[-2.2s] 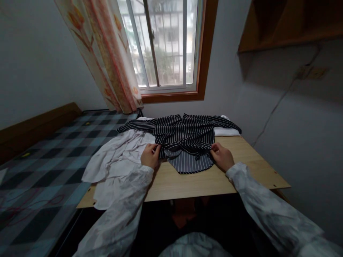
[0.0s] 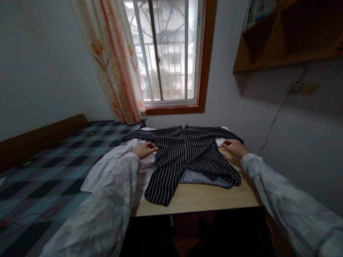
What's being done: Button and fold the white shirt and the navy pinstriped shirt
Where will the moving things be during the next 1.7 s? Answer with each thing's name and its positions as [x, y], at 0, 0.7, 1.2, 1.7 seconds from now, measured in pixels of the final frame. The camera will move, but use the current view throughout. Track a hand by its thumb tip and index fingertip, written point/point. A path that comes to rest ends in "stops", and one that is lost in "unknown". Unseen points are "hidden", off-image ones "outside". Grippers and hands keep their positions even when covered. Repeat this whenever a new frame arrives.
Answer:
left hand: [160, 149]/[155, 151] [141, 135]/[134, 136] [134, 124]/[131, 127] [165, 145]/[163, 142]
right hand: [221, 145]/[223, 146] [223, 132]/[224, 132] [219, 124]/[222, 120] [210, 136]/[217, 134]

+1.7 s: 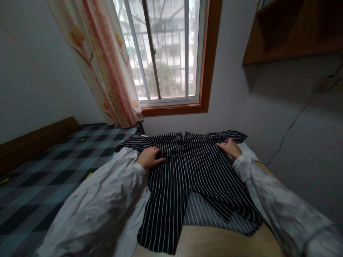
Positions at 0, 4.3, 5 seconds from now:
left hand: [164, 159]/[161, 154] [155, 149]/[151, 151] [182, 147]/[181, 156]

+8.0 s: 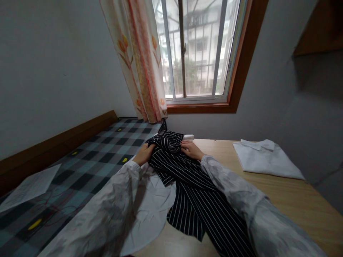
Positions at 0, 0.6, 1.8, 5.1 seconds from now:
navy pinstriped shirt: [188, 182] [189, 179] [193, 178] [218, 169]
right hand: [182, 150]/[179, 149] [187, 159]/[188, 159] [209, 142]/[212, 141] unknown

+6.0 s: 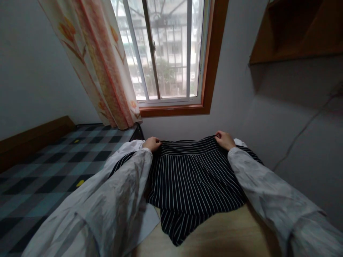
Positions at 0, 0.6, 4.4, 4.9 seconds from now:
navy pinstriped shirt: [192, 182] [195, 178] [201, 214] [195, 207]
left hand: [163, 145]/[161, 146] [168, 183]/[161, 186] [147, 190]/[143, 189] [136, 171]/[127, 162]
right hand: [215, 138]/[214, 137] [237, 170]/[238, 167] unknown

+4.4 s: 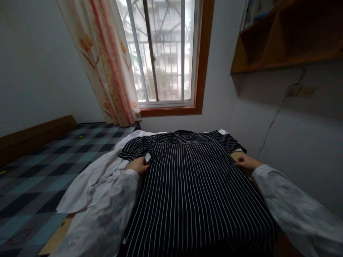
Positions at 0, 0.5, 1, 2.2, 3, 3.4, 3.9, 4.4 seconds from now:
navy pinstriped shirt: [192, 182] [187, 176] hidden [191, 172] [189, 175] stops
left hand: [149, 165]/[146, 165] [140, 150]/[133, 143] unknown

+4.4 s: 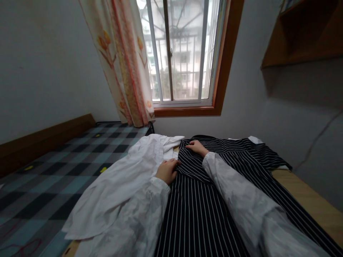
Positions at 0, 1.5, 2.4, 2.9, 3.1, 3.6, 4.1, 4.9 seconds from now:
navy pinstriped shirt: [210, 187] [211, 189] [214, 187] [217, 185] stops
left hand: [174, 172]/[181, 166] [177, 164]/[174, 163] [177, 140]/[174, 141] [205, 162]/[201, 150] [209, 171]/[202, 156] unknown
right hand: [185, 145]/[187, 146] [214, 159]/[212, 147] [234, 169]/[230, 156] [268, 153]/[269, 156] [269, 155]/[276, 158] [269, 150]/[269, 148] [238, 167]/[233, 165] [220, 173]/[214, 168]

